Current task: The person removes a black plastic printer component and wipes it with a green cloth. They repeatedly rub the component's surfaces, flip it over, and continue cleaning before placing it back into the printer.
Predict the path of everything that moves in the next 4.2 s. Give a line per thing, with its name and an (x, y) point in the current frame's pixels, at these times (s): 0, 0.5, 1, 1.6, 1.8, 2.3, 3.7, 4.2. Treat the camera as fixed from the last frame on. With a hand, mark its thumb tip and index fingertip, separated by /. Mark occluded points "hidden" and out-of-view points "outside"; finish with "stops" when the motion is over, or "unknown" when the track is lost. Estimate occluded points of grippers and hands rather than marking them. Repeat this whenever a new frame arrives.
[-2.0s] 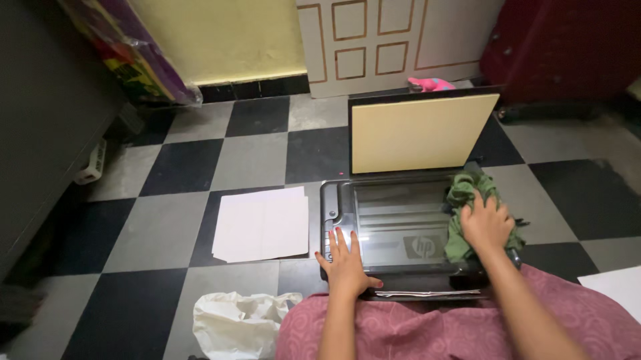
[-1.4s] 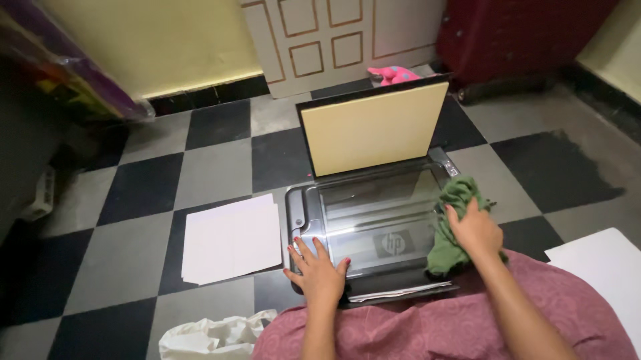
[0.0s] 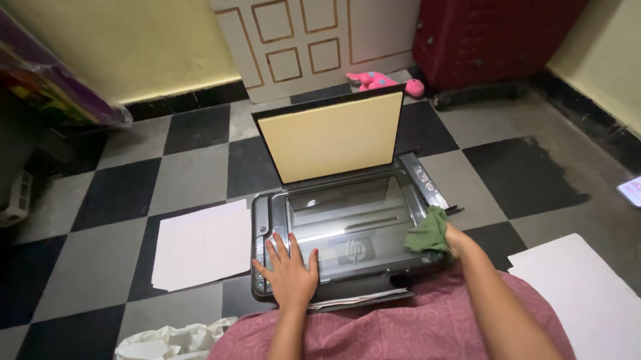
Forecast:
green cloth: (429, 233) (403, 204) (393, 211) (391, 221) (391, 221) (391, 221) (345, 256) (330, 262)
black plastic printer panel: (426, 183) (426, 183) (426, 183) (424, 177) (432, 177) (361, 191) (336, 270) (277, 252)
left hand: (313, 251)/(288, 234) (312, 249)/(286, 232) (312, 247)/(287, 234) (311, 246)/(289, 231) (310, 247)/(287, 233) (323, 263)/(329, 242) (304, 265)/(339, 252) (247, 257)/(281, 240)
right hand: (423, 214)/(414, 230) (397, 200)/(417, 182) (386, 227)/(382, 211) (435, 196)/(441, 200) (445, 182)/(451, 186) (410, 223)/(406, 221) (318, 283)/(312, 258) (325, 325)/(297, 307)

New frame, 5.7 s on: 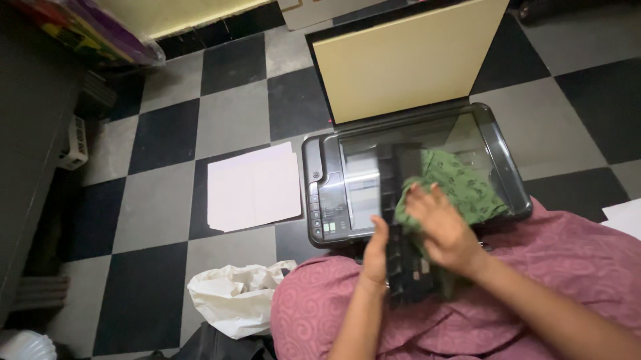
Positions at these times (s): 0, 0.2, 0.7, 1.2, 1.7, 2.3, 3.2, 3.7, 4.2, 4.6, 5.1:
green cloth: (451, 200) (453, 200) (438, 194) (466, 191) (445, 190) (470, 199) (451, 207) (447, 203) (441, 208) (448, 203) (453, 212)
black plastic printer panel: (404, 225) (426, 227) (352, 201) (420, 224) (365, 201) (427, 246) (421, 228) (391, 209) (373, 209) (391, 216) (443, 243)
left hand: (375, 214)/(416, 214) (405, 225)/(433, 229) (323, 199)/(358, 178) (390, 210)/(421, 216) (333, 193)/(376, 178) (410, 215)/(438, 218) (394, 211)/(430, 209) (364, 202)/(399, 192) (337, 200)/(378, 184) (359, 204)/(402, 195) (446, 225)/(450, 207)
right hand: (427, 231)/(405, 204) (446, 207)/(440, 175) (414, 265)/(387, 244) (434, 208)/(421, 171) (412, 256)/(391, 227) (419, 194)/(416, 161) (438, 201)/(430, 177) (410, 264)/(388, 244) (399, 293)/(386, 283) (414, 258)/(397, 248) (461, 174)/(456, 165)

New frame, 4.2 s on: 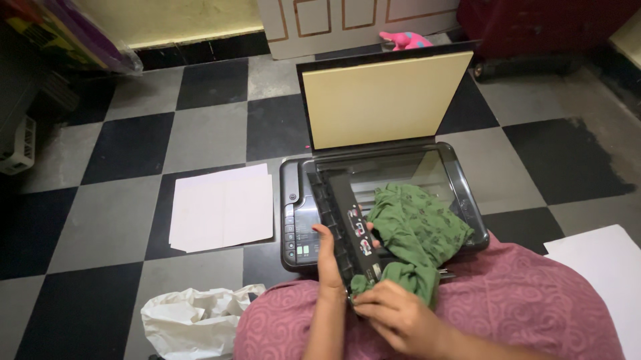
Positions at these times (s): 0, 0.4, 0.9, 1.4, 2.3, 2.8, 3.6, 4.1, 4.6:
green cloth: (416, 237) (420, 233) (424, 242) (412, 228) (412, 225) (412, 225) (405, 224) (421, 232) (406, 218)
black plastic printer panel: (349, 235) (365, 243) (412, 272) (407, 279) (407, 279) (406, 279) (403, 273) (360, 243) (417, 270)
left hand: (314, 224)/(354, 211) (335, 229)/(377, 223) (416, 254)/(420, 236) (421, 283)/(426, 249) (418, 285)/(426, 251) (417, 282)/(425, 249) (407, 266)/(409, 241) (352, 233)/(355, 218) (416, 263)/(417, 238)
right hand: (371, 320)/(358, 309) (386, 285)/(371, 274) (432, 207)/(428, 198) (439, 201)/(433, 188) (433, 205)/(423, 211) (432, 207)/(425, 204) (437, 210)/(435, 193) (368, 283)/(368, 244) (433, 208)/(441, 202)

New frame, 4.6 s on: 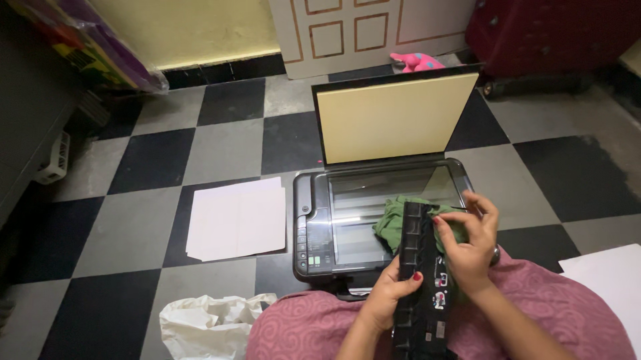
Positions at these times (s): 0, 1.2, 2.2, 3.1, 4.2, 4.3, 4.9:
green cloth: (411, 230) (422, 244) (437, 259) (435, 259) (439, 261) (435, 263) (430, 253)
black plastic printer panel: (423, 282) (352, 247) (399, 251) (398, 255) (404, 255) (400, 254) (373, 255)
left hand: (421, 275)/(423, 251) (322, 229)/(354, 214) (372, 247)/(390, 219) (371, 252)/(386, 227) (379, 255)/(396, 229) (370, 248)/(398, 229) (351, 234)/(353, 225)
right hand: (437, 221)/(444, 214) (386, 319)/(376, 314) (377, 318)/(358, 310) (388, 311)/(366, 300) (390, 340)/(368, 330) (381, 340)/(364, 334) (450, 268)/(458, 251)

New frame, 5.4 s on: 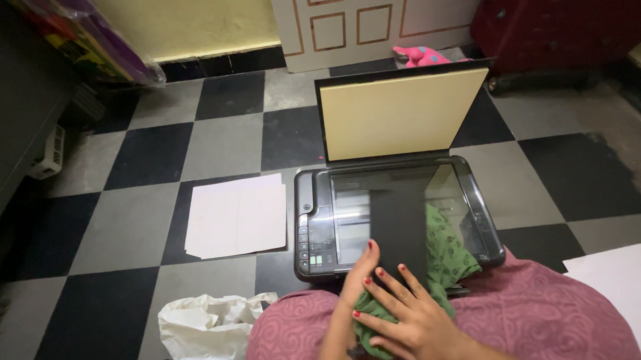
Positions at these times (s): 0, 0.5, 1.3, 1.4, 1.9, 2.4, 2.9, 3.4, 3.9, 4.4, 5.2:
green cloth: (441, 265) (424, 247) (434, 245) (406, 235) (430, 244) (431, 251) (439, 249) (436, 247) (440, 244) (441, 251) (434, 253)
black plastic printer panel: (398, 255) (431, 286) (401, 255) (427, 269) (454, 278) (446, 293) (449, 292) (441, 289) (413, 275) (383, 252) (350, 254)
left hand: (370, 244)/(383, 249) (415, 267)/(432, 282) (375, 254)/(417, 244) (440, 276)/(430, 246) (456, 327)/(464, 270) (448, 336)/(460, 277) (445, 330)/(466, 273) (435, 318)/(447, 277) (419, 268)/(418, 270) (383, 239)/(382, 236) (349, 250)/(354, 215)
right hand: (374, 341)/(358, 315) (450, 247)/(449, 215) (403, 293)/(395, 258) (417, 266)/(433, 223) (483, 216)/(473, 198) (439, 221)/(450, 226) (467, 229)/(467, 241) (501, 217)/(471, 233) (446, 233)/(447, 215) (415, 260)/(410, 269) (404, 268)/(398, 266)

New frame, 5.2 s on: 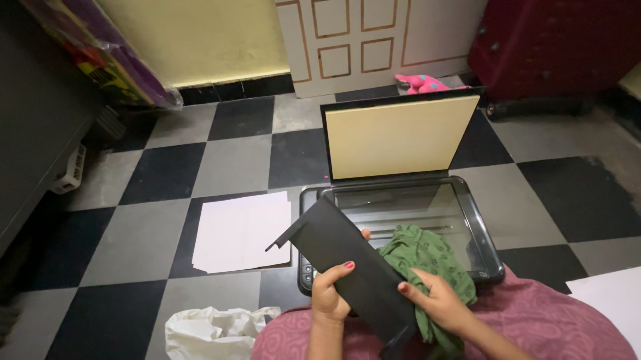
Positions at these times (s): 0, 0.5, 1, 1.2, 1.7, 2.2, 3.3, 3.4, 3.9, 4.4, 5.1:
green cloth: (433, 272) (437, 286) (422, 277) (427, 270) (427, 285) (433, 282) (433, 293) (433, 295) (433, 272) (427, 281) (432, 280)
black plastic printer panel: (351, 270) (369, 259) (334, 246) (337, 248) (322, 255) (334, 254) (341, 249) (339, 248) (378, 266) (376, 258) (415, 266)
left hand: (350, 266)/(355, 232) (389, 274)/(391, 263) (358, 255)/(363, 251) (363, 258)/(361, 248) (346, 252)/(354, 247) (359, 262)/(364, 255) (337, 252)/(341, 245) (340, 252)/(344, 244) (355, 263)/(383, 251) (354, 254)/(386, 250) (391, 258)/(428, 261)
right hand: (403, 286)/(398, 284) (424, 258)/(419, 269) (423, 268)/(421, 255) (382, 309)/(378, 272) (426, 257)/(410, 248) (398, 284)/(408, 302) (430, 265)/(439, 308) (428, 260)/(427, 287) (404, 283)/(400, 241) (367, 355)/(350, 315) (364, 346)/(344, 320)

